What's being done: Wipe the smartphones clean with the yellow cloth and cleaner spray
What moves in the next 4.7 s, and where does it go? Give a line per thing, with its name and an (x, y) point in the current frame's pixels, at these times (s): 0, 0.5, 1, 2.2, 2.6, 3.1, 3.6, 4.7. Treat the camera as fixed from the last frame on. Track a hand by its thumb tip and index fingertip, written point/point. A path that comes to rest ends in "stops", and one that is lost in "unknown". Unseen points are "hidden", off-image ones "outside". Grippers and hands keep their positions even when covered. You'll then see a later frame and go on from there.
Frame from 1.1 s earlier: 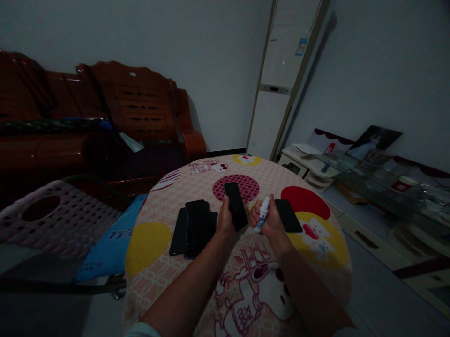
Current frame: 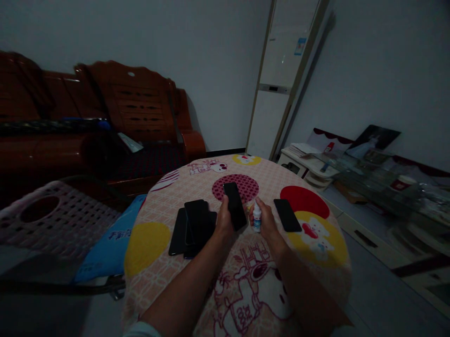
smartphone with black screen and grey back: (235, 206) (235, 206) (236, 207) (237, 207) (242, 213) (240, 213) (238, 213) (234, 210)
small white spray bottle: (257, 217) (254, 218) (273, 196) (270, 188) stops
small yellow cloth: (255, 214) (255, 214) (255, 214) (255, 210) (249, 202) (248, 206) (247, 210) (242, 217)
left hand: (226, 196)/(240, 197) (226, 196)/(241, 198) (224, 195)/(241, 193) (226, 195)/(243, 193) (234, 200)/(245, 202) (232, 200)/(243, 203) (229, 200)/(242, 202) (226, 198)/(241, 200)
right hand: (258, 199)/(252, 212) (254, 203)/(249, 215) (267, 186)/(268, 190) (257, 207)/(253, 209) (248, 205)/(243, 205) (248, 209)/(243, 211) (247, 212)/(243, 216) (244, 218)/(240, 222)

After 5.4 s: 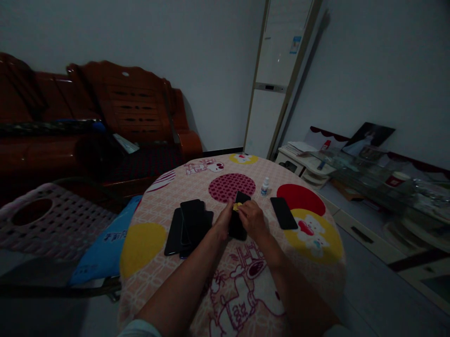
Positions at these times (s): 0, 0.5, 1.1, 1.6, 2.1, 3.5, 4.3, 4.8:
smartphone with black screen and grey back: (240, 216) (239, 217) (239, 218) (241, 218) (232, 211) (238, 217) (237, 215) (236, 213)
small yellow cloth: (238, 206) (236, 206) (236, 206) (237, 205) (226, 221) (235, 214) (241, 208) (245, 203)
left hand: (233, 199)/(244, 208) (226, 196)/(243, 210) (225, 197)/(242, 210) (228, 198)/(246, 210) (216, 194)/(238, 202) (225, 196)/(241, 209) unknown
right hand: (239, 210)/(235, 213) (237, 212)/(233, 215) (237, 212)/(234, 216) (240, 210)/(236, 214) (229, 224)/(226, 228) (236, 218)/(233, 222) (244, 212)/(240, 215) (247, 206)/(242, 209)

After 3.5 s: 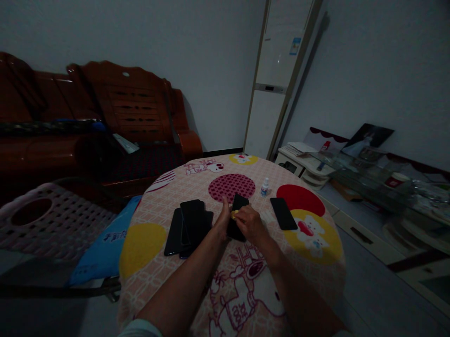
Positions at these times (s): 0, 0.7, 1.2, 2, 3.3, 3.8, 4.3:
small yellow cloth: (235, 214) (241, 209) (245, 204) (255, 202) (241, 202) (245, 205) (248, 203)
right hand: (236, 219)/(232, 223) (243, 213)/(239, 216) (246, 207)/(242, 210) (257, 201)/(254, 199) (243, 208)/(238, 208) (247, 209)/(242, 212) (251, 207)/(246, 207)

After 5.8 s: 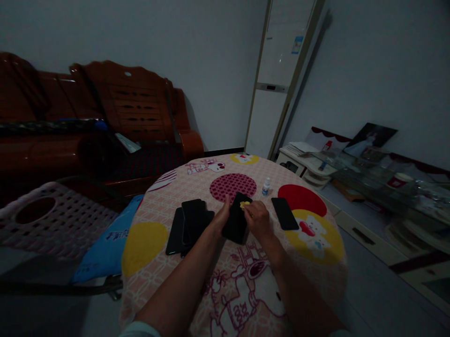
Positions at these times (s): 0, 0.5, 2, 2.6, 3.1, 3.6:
smartphone with black screen and grey back: (237, 218) (229, 211) (238, 217) (240, 221) (239, 222) (238, 224)
small yellow cloth: (245, 205) (226, 220) (257, 211) (254, 207) (250, 202) (252, 207)
left hand: (228, 195)/(246, 206) (218, 193)/(235, 202) (232, 197)/(237, 202) (243, 202)/(249, 209) (244, 204)/(251, 220) (244, 205)/(255, 211)
right hand: (246, 209)/(242, 211) (229, 225)/(227, 230) (256, 204)/(255, 202) (254, 205)/(251, 202) (252, 205)/(248, 202) (254, 205)/(250, 206)

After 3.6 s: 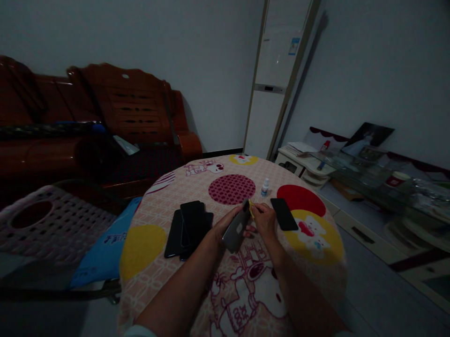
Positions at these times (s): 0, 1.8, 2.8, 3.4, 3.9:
right hand: (253, 206)/(249, 207) (245, 210)/(240, 210) (248, 209)/(242, 208) (253, 206)/(248, 205) (246, 209)/(243, 209)

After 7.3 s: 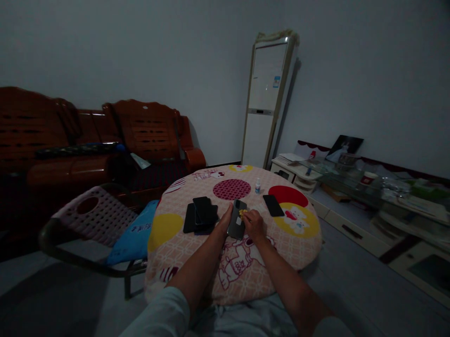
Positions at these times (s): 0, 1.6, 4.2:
small yellow cloth: (242, 213) (242, 214) (231, 214)
left hand: (231, 204)/(245, 210) (231, 205)/(244, 211) (230, 207)/(236, 214)
right hand: (245, 216)/(240, 216) (243, 216)/(240, 217) (233, 217)/(229, 216)

